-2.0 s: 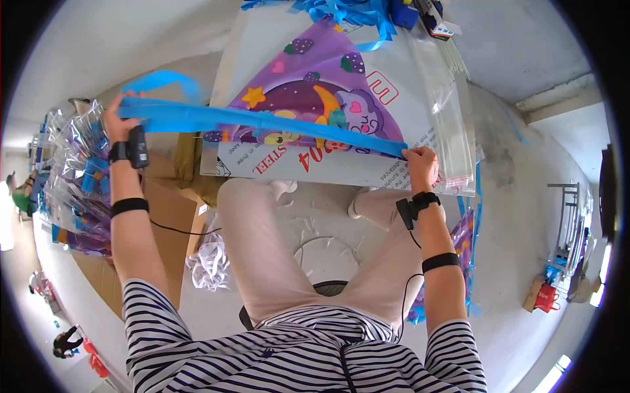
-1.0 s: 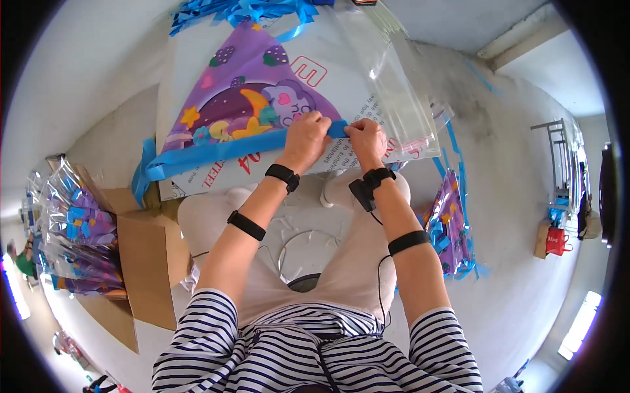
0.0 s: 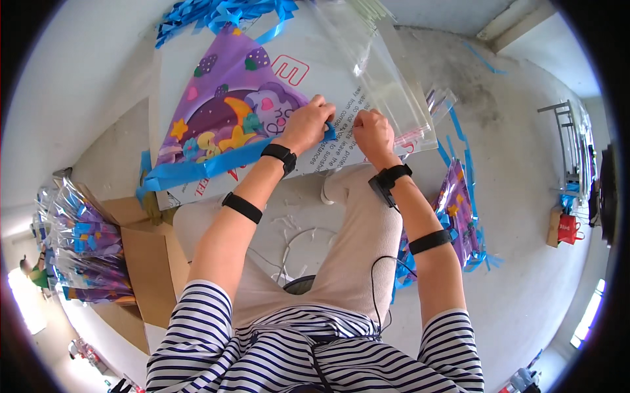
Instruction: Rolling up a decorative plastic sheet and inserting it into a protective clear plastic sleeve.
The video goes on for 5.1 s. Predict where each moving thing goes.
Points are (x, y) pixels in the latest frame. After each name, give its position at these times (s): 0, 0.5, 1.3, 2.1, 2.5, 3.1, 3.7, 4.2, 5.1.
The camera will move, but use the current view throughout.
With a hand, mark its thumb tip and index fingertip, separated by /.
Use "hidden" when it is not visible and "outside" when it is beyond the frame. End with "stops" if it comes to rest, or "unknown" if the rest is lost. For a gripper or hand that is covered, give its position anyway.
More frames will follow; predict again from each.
long blue ribbon streamers: (219, 162) (216, 167) (227, 156) (236, 151) (234, 151) (233, 152) (211, 154) (204, 156) (185, 134)
left hand: (322, 124)/(328, 120) (282, 127)/(280, 119) (203, 163)/(199, 161) (201, 160)/(194, 159) (200, 161)/(192, 159) (198, 160)/(192, 157) (247, 180)/(233, 158) (251, 181)/(232, 157) (255, 173)/(234, 155)
right hand: (360, 127)/(356, 125) (325, 135)/(327, 127) (328, 133)/(331, 125) (317, 143)/(318, 127) (286, 162)/(299, 133) (297, 165)/(304, 136) unknown

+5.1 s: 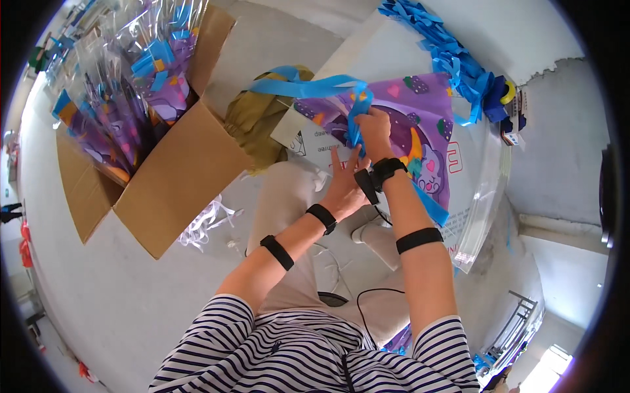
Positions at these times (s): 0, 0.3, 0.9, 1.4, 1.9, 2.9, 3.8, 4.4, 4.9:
long blue ribbon streamers: (352, 103) (354, 101) (410, 97) (447, 182) (428, 203) (425, 199) (418, 194) (422, 195) (423, 197)
left hand: (374, 193)/(377, 167) (370, 196)/(378, 169) (369, 198)/(375, 166) (363, 194)/(372, 163) (360, 192)/(369, 160) (358, 190)/(371, 160) (360, 193)/(375, 161) (357, 154)/(357, 148) (407, 199)/(418, 196)
right hand: (355, 119)/(356, 117) (361, 102)/(360, 101) (437, 74)/(430, 64) (501, 203)/(500, 197) (466, 226)/(463, 234) (453, 236)/(455, 237) (401, 212)/(416, 197) (400, 211)/(412, 194) (397, 210)/(410, 196)

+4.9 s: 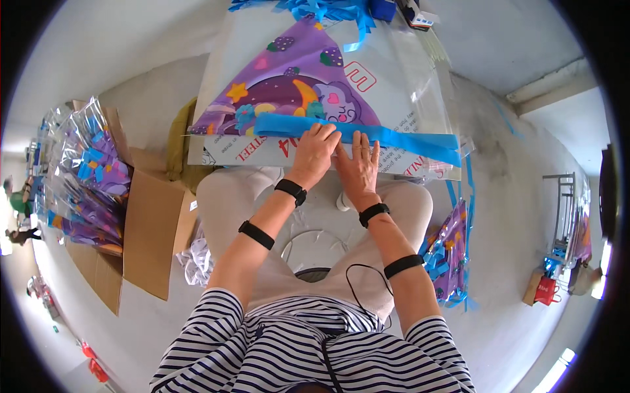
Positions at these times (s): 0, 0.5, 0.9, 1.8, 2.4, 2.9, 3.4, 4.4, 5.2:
long blue ribbon streamers: (349, 133) (364, 135) (371, 135) (371, 134) (371, 135) (373, 136) (372, 136) (373, 136) (380, 135)
left hand: (329, 144)/(339, 134) (361, 143)/(363, 136) (367, 143)/(369, 137) (364, 157)/(370, 140) (366, 161)/(371, 139) (367, 166)/(375, 142) (369, 172)/(381, 143) (371, 170)/(377, 142) (374, 175)/(379, 146)
right hand: (337, 159)/(338, 139) (338, 160)/(343, 140) (340, 162)/(342, 145) (402, 134)/(403, 139) (413, 130)/(414, 133) (413, 131)/(414, 134) (423, 130)/(424, 135) (421, 133)/(425, 135) (409, 100)/(412, 106)

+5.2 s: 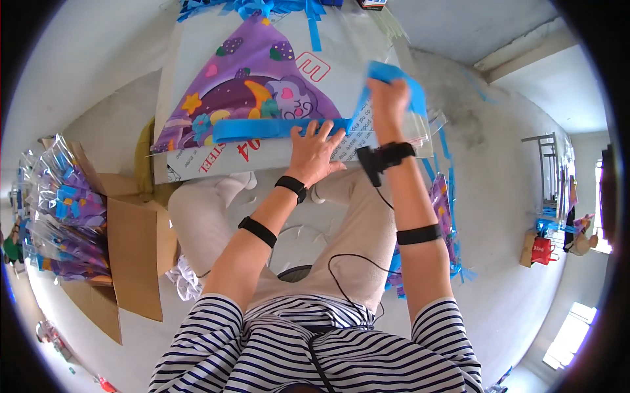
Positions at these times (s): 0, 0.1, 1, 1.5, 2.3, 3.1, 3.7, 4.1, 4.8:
long blue ribbon streamers: (340, 123) (299, 120) (284, 124) (279, 124) (271, 122) (273, 130) stops
left hand: (340, 164)/(340, 134) (338, 161)/(335, 135) (341, 169)/(343, 134) (339, 169)/(340, 138) (249, 130)/(235, 117) (226, 118)/(224, 113) (214, 126)/(212, 118) (212, 144)/(208, 139) (209, 132)/(207, 123)
right hand: (364, 82)/(368, 88) (308, 89)/(310, 88) (357, 125)/(355, 123) (347, 127)/(348, 127) (347, 127)/(352, 126) stops

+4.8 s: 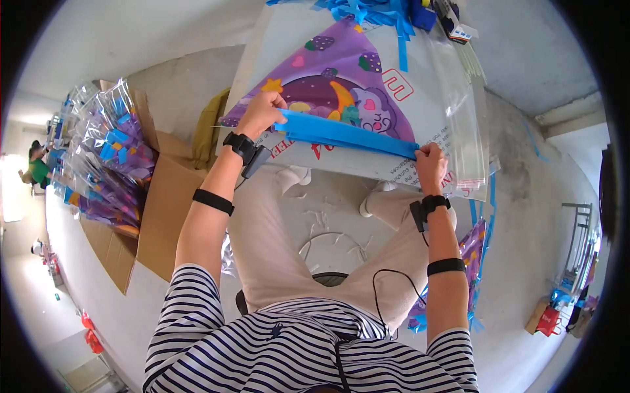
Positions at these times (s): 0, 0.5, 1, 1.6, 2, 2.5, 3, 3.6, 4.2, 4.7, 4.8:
left hand: (284, 119)/(284, 110) (282, 124)/(283, 119) (297, 133)/(303, 127) (299, 127)/(300, 125) (298, 133)/(300, 131) (293, 137)/(293, 136) (293, 135)/(294, 134) (293, 130)/(296, 124) (297, 129)/(301, 125) (299, 119)/(300, 116) (301, 116)/(300, 113)
right hand: (417, 152)/(422, 151) (417, 152)/(422, 152) (417, 152)/(421, 151) (417, 152)/(421, 151) (417, 152)/(420, 147) (415, 155)/(411, 146) (401, 158)/(404, 154) (404, 156)/(403, 152) (404, 154)/(403, 150) (409, 145)/(406, 139) (410, 142)/(408, 136)

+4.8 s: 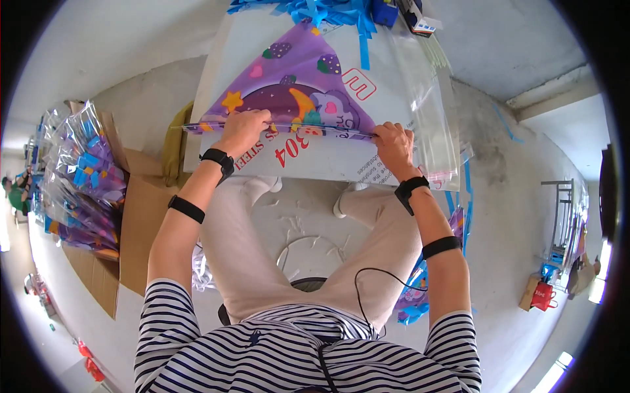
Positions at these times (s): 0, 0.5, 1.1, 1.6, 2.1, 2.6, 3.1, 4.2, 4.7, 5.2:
left hand: (264, 125)/(263, 122) (266, 118)/(265, 115) (267, 118)/(266, 112) (265, 114)/(267, 104) (265, 118)/(267, 114) (265, 114)/(268, 110) (279, 125)/(282, 117) (288, 133)/(288, 115) stops
right hand: (376, 140)/(373, 135) (374, 131)/(377, 129) (374, 130)/(378, 126) (375, 130)/(379, 126) (375, 130)/(378, 127) (374, 131)/(379, 124) (373, 132)/(378, 123) (378, 133)/(377, 121) (388, 128)/(391, 119) (391, 132)/(392, 130)

